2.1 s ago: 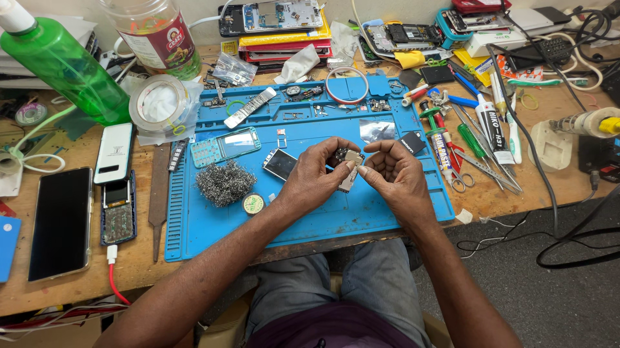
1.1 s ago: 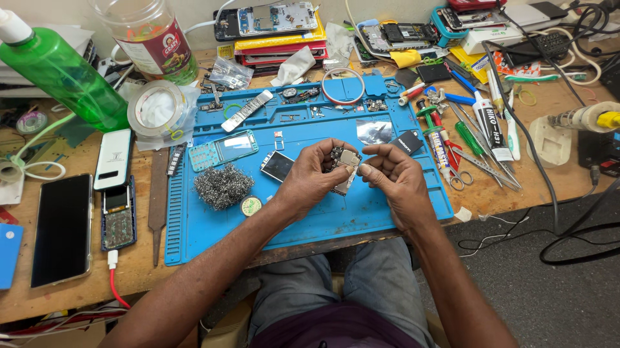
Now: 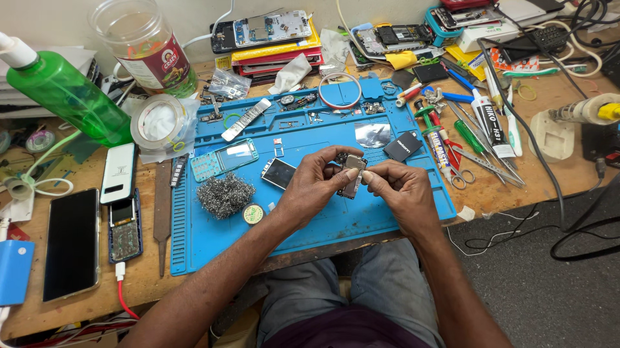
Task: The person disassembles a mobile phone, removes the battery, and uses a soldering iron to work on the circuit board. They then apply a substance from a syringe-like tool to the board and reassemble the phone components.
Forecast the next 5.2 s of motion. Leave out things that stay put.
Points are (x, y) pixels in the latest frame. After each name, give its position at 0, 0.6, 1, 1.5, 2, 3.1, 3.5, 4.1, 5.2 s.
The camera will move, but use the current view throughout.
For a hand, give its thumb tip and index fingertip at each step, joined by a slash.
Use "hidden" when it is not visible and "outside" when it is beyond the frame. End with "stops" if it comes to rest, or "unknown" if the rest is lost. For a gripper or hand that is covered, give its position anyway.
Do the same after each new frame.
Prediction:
left hand: (357, 172)/(361, 155) (355, 168)/(363, 152) (355, 168)/(362, 154) (350, 166)/(356, 153) (340, 164)/(350, 156) (350, 166)/(353, 161) (347, 167)/(348, 151) (349, 169)/(349, 154) (351, 171)/(346, 156)
right hand: (365, 177)/(362, 176) (372, 169)/(360, 163) (372, 169)/(363, 168) (375, 170)/(368, 169) (368, 172)/(369, 168) (368, 170)/(367, 154) (361, 170)/(363, 162) (358, 171)/(361, 165) (355, 172)/(364, 154)

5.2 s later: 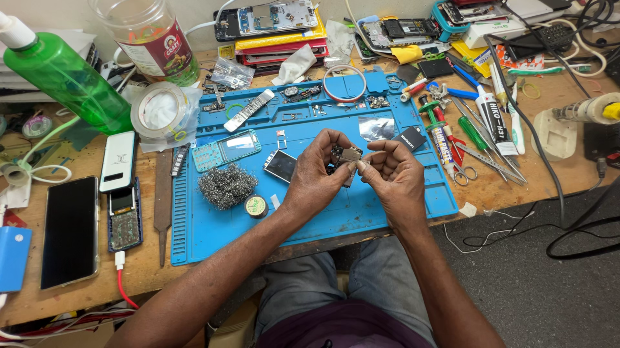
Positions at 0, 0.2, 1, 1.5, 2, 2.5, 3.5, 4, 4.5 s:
small motherboard with silver shields: (347, 161) (348, 163) (345, 162) (348, 164) (355, 166) (358, 164) (366, 176) (368, 179) (366, 183)
left hand: (354, 164)/(350, 149) (353, 164)/(351, 148) (354, 163)/(347, 149) (356, 162)/(349, 145) (360, 162)/(364, 146) (360, 166)/(355, 148) (364, 174)/(368, 161) (363, 166)/(359, 175) (363, 168)/(353, 184)
right hand: (359, 165)/(367, 148) (359, 167)/(367, 148) (359, 165)/(368, 146) (371, 164)/(371, 156) (364, 168)/(362, 172) (367, 165)/(367, 170) (381, 185)/(380, 171) (383, 182)/(379, 175) (374, 177)/(370, 175)

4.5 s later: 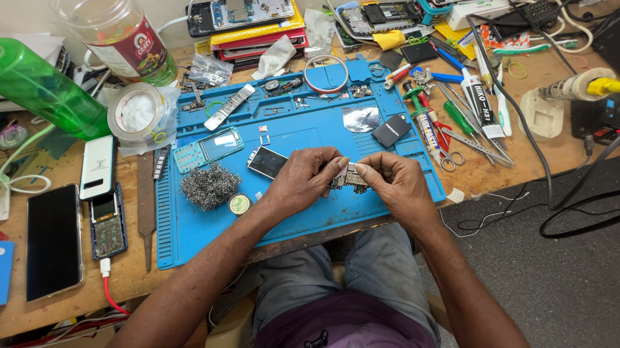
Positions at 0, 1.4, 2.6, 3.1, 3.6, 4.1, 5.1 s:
small motherboard with silver shields: (352, 177) (353, 171) (360, 164) (355, 154) (347, 147) (287, 103) (314, 138)
left hand: (348, 162)/(339, 178) (355, 176)/(349, 170) (347, 166)/(350, 153) (348, 165)/(343, 153) (343, 156)/(339, 139) (207, 151)/(202, 131) (264, 120)/(261, 107)
right hand: (359, 170)/(356, 168) (358, 175)/(363, 165) (357, 182)/(370, 155) (359, 169)/(366, 135) (353, 157)/(358, 128) (300, 99)/(294, 82) (323, 105)/(317, 99)

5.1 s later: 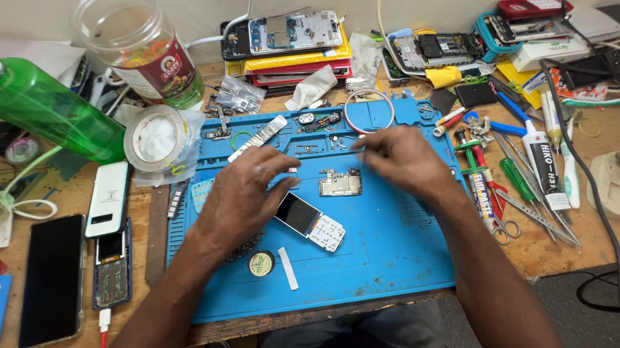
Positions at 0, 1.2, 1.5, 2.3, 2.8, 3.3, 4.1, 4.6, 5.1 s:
blue keypad phone board with screen: (311, 222) (311, 222) (311, 222) (351, 249) (359, 253) (363, 255) (363, 249) (329, 212) (341, 202)
small solder wire spool: (262, 263) (262, 263) (263, 272) (258, 231) stops
left hand: (297, 182)/(295, 166) (291, 225)/(289, 202) (262, 298)/(272, 274) (327, 248)/(325, 222) (351, 300)/(352, 275) (375, 278)/(355, 214) (359, 266)/(359, 220) (319, 226)/(328, 189) (334, 213)/(341, 178)
right hand: (364, 156)/(357, 147) (368, 263)/(375, 232) (370, 269)/(380, 240) (355, 280)/(374, 240) (362, 292)/(384, 227) (394, 330)/(412, 270) outside outside outside

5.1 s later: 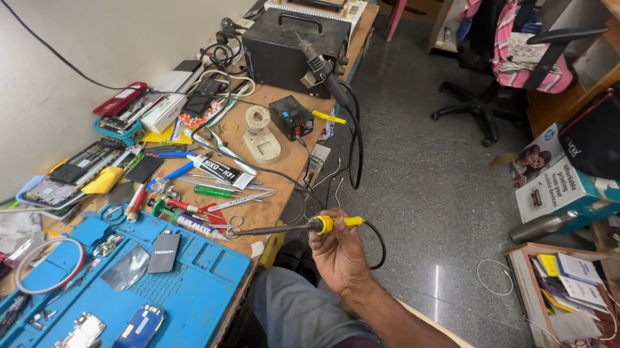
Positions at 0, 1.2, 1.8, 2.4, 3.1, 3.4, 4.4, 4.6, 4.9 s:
blue keypad phone board with screen: (139, 330) (141, 342) (126, 334) (135, 337) (135, 336) (136, 337) (131, 337) stops
yellow soldering iron: (322, 225) (309, 209) (193, 325) outside outside outside outside outside outside
left hand: (140, 346)/(116, 315) outside/(109, 331) outside outside outside outside outside stops
right hand: (341, 221)/(329, 216) (336, 196)/(317, 202) (243, 299)/(233, 284) outside/(190, 336) outside/(192, 338) stops

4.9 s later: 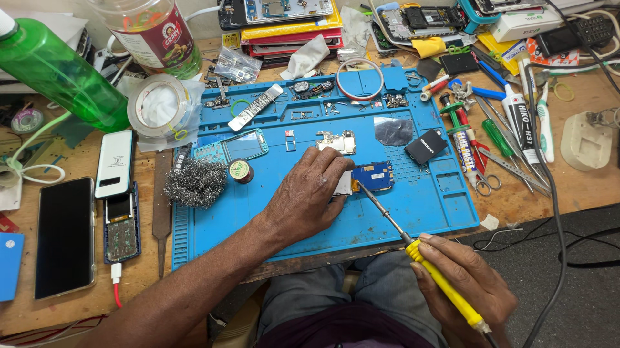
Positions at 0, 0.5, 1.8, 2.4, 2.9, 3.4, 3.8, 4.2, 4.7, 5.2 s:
blue keypad phone board with screen: (357, 180) (358, 178) (356, 175) (355, 174) (355, 175) (351, 170) (332, 149) stops
yellow soldering iron: (416, 249) (415, 251) (414, 249) (413, 250) (413, 249) (409, 238) (392, 187) (391, 196) (387, 198) (384, 200)
left hand: (339, 199)/(350, 167) (341, 198)/(350, 165) (341, 196)/(349, 164) (341, 196)/(347, 164) (340, 196)/(347, 164) (335, 189)/(343, 158) (321, 169)/(322, 138) stops
right hand: (413, 262)/(422, 245) (413, 260)/(423, 244) (410, 261)/(421, 244) (409, 261)/(420, 244) (409, 262)/(420, 244) (404, 250)/(414, 229) (394, 195)/(399, 178) (392, 205)/(396, 189) (386, 210)/(391, 192) (383, 211)/(389, 193)

